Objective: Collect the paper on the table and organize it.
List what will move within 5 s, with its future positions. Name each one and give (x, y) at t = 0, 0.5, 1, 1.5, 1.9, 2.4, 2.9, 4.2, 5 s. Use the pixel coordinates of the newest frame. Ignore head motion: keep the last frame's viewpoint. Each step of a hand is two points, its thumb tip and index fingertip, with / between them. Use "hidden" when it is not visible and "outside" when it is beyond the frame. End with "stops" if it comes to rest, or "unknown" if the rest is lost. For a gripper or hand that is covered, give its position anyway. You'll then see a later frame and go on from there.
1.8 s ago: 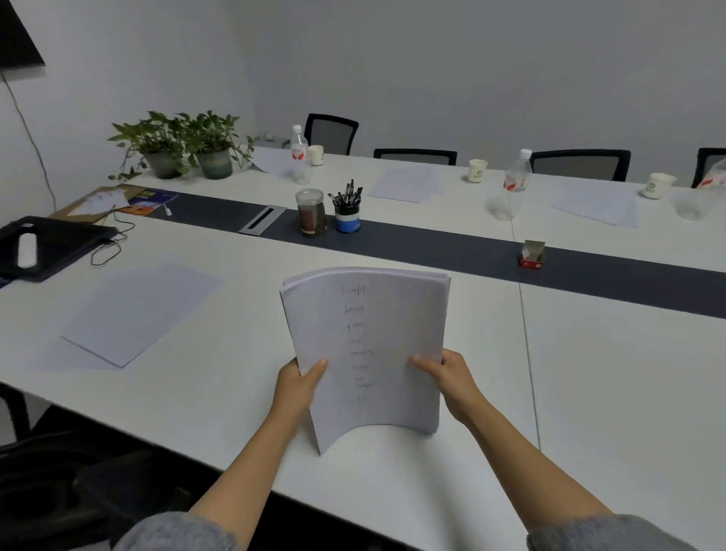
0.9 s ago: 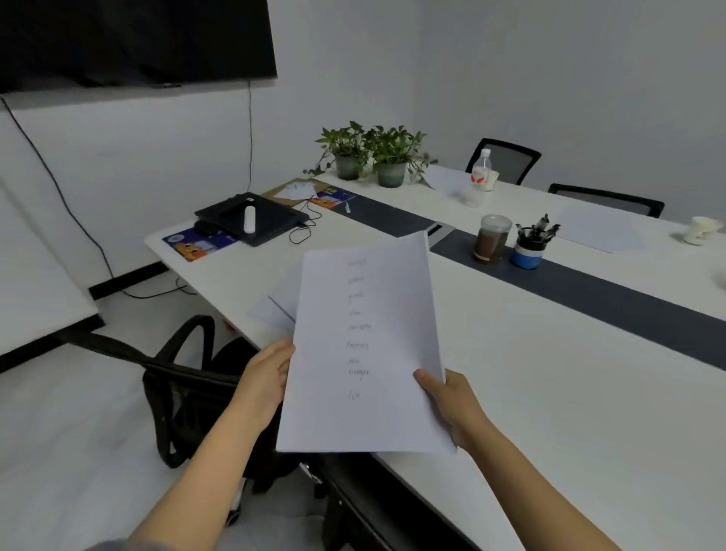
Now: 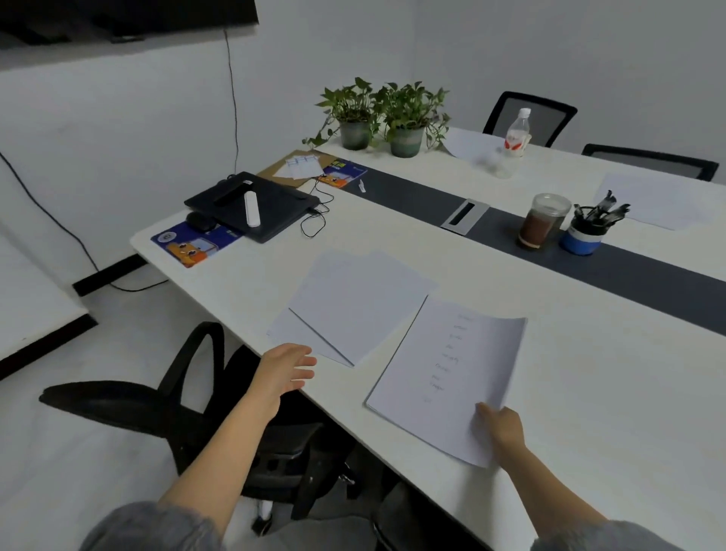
stack of paper with handwriting: (449, 377) (445, 372) (446, 380) (446, 381) (445, 381) (447, 381) (446, 382) (450, 384) (414, 387)
pile of blank white sheets: (352, 304) (353, 300) (355, 303) (354, 312) (342, 310) (350, 312) (343, 316) (333, 273) (416, 376)
left hand: (306, 347)/(314, 350) (329, 315)/(328, 310) (315, 316)/(305, 307) (300, 322)/(300, 320) (307, 325)/(292, 320) (323, 322)/(292, 320) (312, 321)/(303, 320) (308, 283)/(316, 278) (384, 360)/(384, 360)
right hand: (479, 406)/(484, 418) (479, 403)/(486, 416) (480, 417)/(478, 426) (478, 421)/(477, 427) (478, 421)/(478, 428) (480, 421)/(480, 432) (480, 420)/(482, 433) (481, 422)/(487, 434) (435, 411)/(444, 399)

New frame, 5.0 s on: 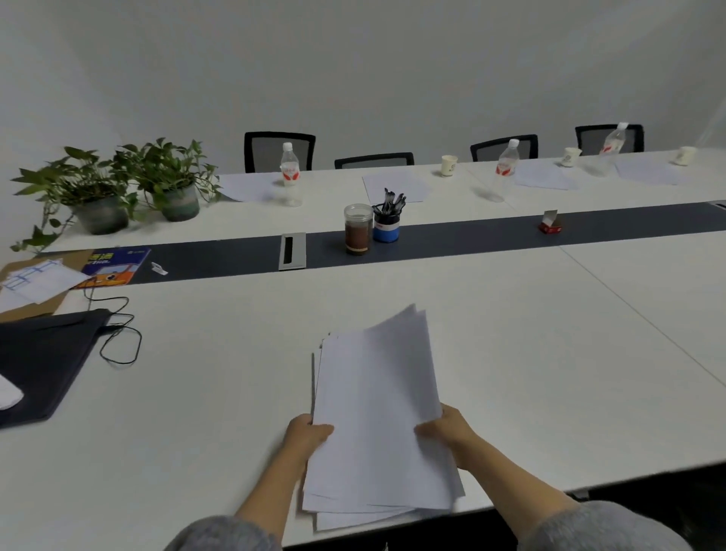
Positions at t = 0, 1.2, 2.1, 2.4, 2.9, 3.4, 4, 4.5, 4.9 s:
stack of paper with handwriting: (380, 429) (339, 356) (349, 368) (347, 373) (556, 354) outside outside outside outside
pile of blank white sheets: (377, 418) (339, 356) (349, 368) (347, 373) (556, 354) outside outside outside outside
left hand: (332, 431)/(330, 430) (273, 348)/(272, 347) (301, 387)/(291, 374) (310, 390)/(306, 385) (700, 445)/(643, 386) outside outside outside outside
right hand: (419, 435)/(410, 418) (370, 342)/(373, 331) (376, 380)/(373, 365) (387, 387)/(387, 389) outside outside unknown

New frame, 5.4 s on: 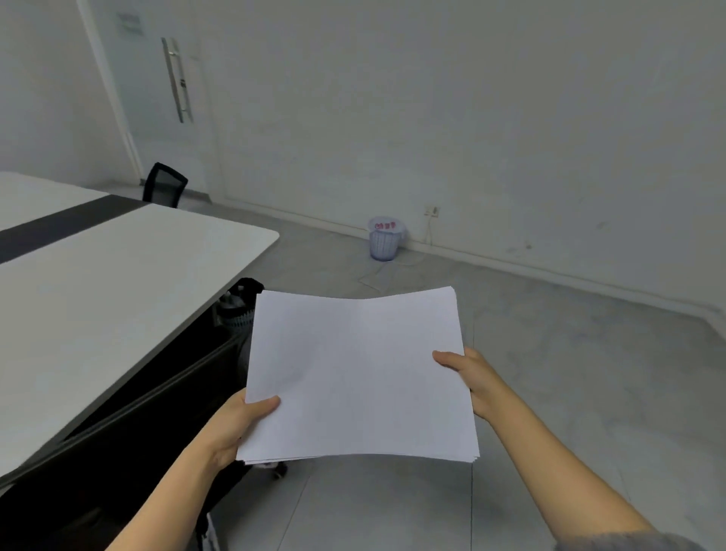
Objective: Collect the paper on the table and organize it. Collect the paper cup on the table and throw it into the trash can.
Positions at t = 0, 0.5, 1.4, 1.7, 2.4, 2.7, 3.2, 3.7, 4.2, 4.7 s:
stack of paper with handwriting: (358, 375) (355, 311) (193, 278) (201, 306) (148, 327) stops
pile of blank white sheets: (358, 375) (355, 311) (193, 278) (201, 306) (148, 327) stops
left hand: (279, 402)/(286, 391) (307, 293)/(309, 290) (199, 228)/(190, 235) (202, 238)/(202, 248) (239, 195)/(226, 198) (233, 179)/(221, 181) (196, 157)/(186, 156) (154, 149)/(143, 148) (90, 160)/(79, 163) (36, 173)/(26, 179)
right hand: (431, 355)/(422, 343) (410, 261)/(399, 264) (253, 203)/(245, 200) (247, 222)/(243, 223) (274, 180)/(276, 187) (268, 169)/(269, 175) (229, 147)/(227, 147) (181, 132)/(177, 130) (102, 141)/(91, 140) (41, 152)/(29, 154)

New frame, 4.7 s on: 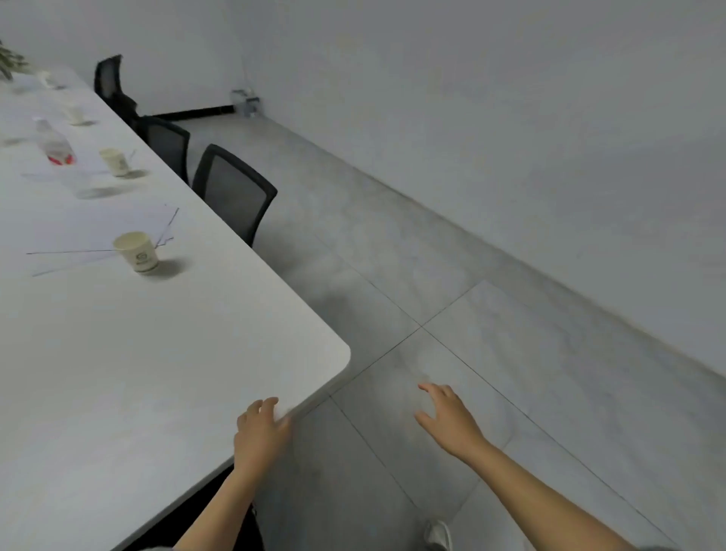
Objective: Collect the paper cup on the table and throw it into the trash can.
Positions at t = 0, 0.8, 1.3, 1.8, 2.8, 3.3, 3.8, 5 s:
white paper cup: (137, 251) (137, 251) (137, 251) (137, 251) (182, 136) (181, 126) (137, 161) (138, 95)
white paper cup: (115, 161) (115, 161) (115, 161) (115, 161) (115, 161) (115, 161) (115, 161) (131, 94)
left hand: (287, 413)/(274, 396) (301, 312)/(287, 310) (255, 260)/(242, 262) (202, 238)/(173, 242) (194, 142)/(162, 118) (197, 121)/(168, 115) (151, 157)/(128, 159) (148, 97)/(132, 83)
right hand: (415, 406)/(418, 379) (356, 250)/(347, 240) (279, 187)/(268, 184) (231, 181)/(216, 182) (191, 134)/(178, 133) (189, 125)/(183, 129) (145, 140)/(133, 144) (142, 86)/(132, 87)

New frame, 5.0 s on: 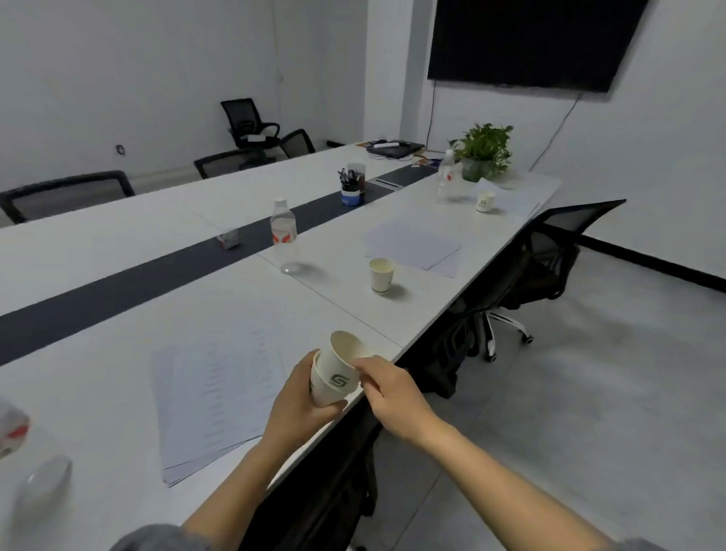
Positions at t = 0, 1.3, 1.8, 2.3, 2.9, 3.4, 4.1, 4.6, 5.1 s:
white paper cup: (324, 386) (356, 293) (365, 285) (446, 258) (531, 249) (510, 224) (479, 216) (480, 216) (479, 222)
white paper cup: (341, 362) (355, 288) (363, 283) (447, 259) (529, 249) (508, 224) (474, 218) (473, 218) (471, 224)
white paper cup: (381, 274) (385, 270) (394, 262) (466, 239) (533, 244) (507, 224) (473, 217) (470, 217) (466, 222)
white paper cup: (487, 201) (487, 201) (487, 201) (487, 201) (487, 201) (487, 201) (487, 201) (488, 199) (468, 195)
left hand: (346, 404)/(336, 359) (371, 295)/(351, 280) (379, 292)/(360, 270) (455, 266)/(443, 245) (540, 258)/(529, 230) (522, 230)/(504, 211) (483, 225)/(473, 202) (488, 221)/(467, 205) (486, 225)/(464, 211)
right hand: (364, 373)/(346, 358) (396, 278)/(391, 282) (402, 268)/(394, 267) (483, 234)/(470, 231) (544, 239)/(532, 227) (538, 220)/(527, 216) (510, 202)/(504, 202) (503, 199)/(497, 196) (485, 188)/(483, 193)

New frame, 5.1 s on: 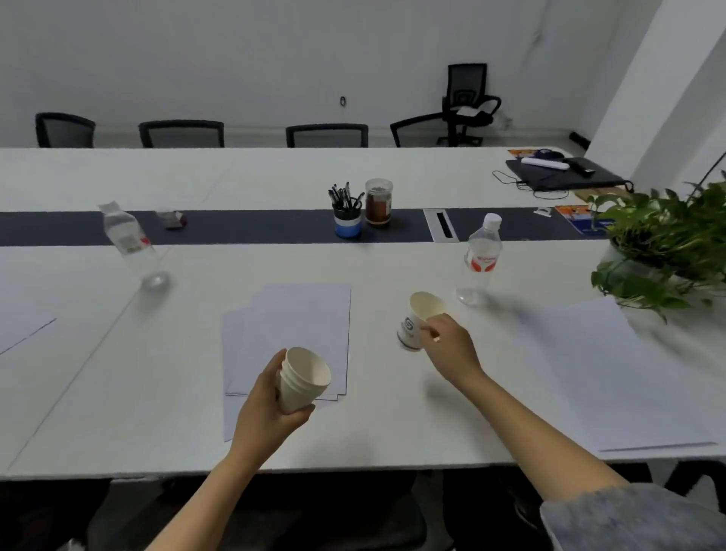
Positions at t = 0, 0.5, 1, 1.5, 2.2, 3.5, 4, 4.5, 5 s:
white paper cup: (297, 391) (11, 531) outside outside outside outside outside outside outside
white paper cup: (302, 381) (18, 507) outside outside outside outside outside outside outside
white paper cup: (306, 370) (24, 488) outside outside outside outside outside outside outside
white paper cup: (420, 319) (60, 443) outside outside outside outside outside outside outside
left hand: (311, 408)/(285, 351) (39, 539)/outside outside outside outside outside outside outside outside
right hand: (426, 330)/(425, 337) (68, 464)/(53, 467) outside outside outside outside outside outside outside

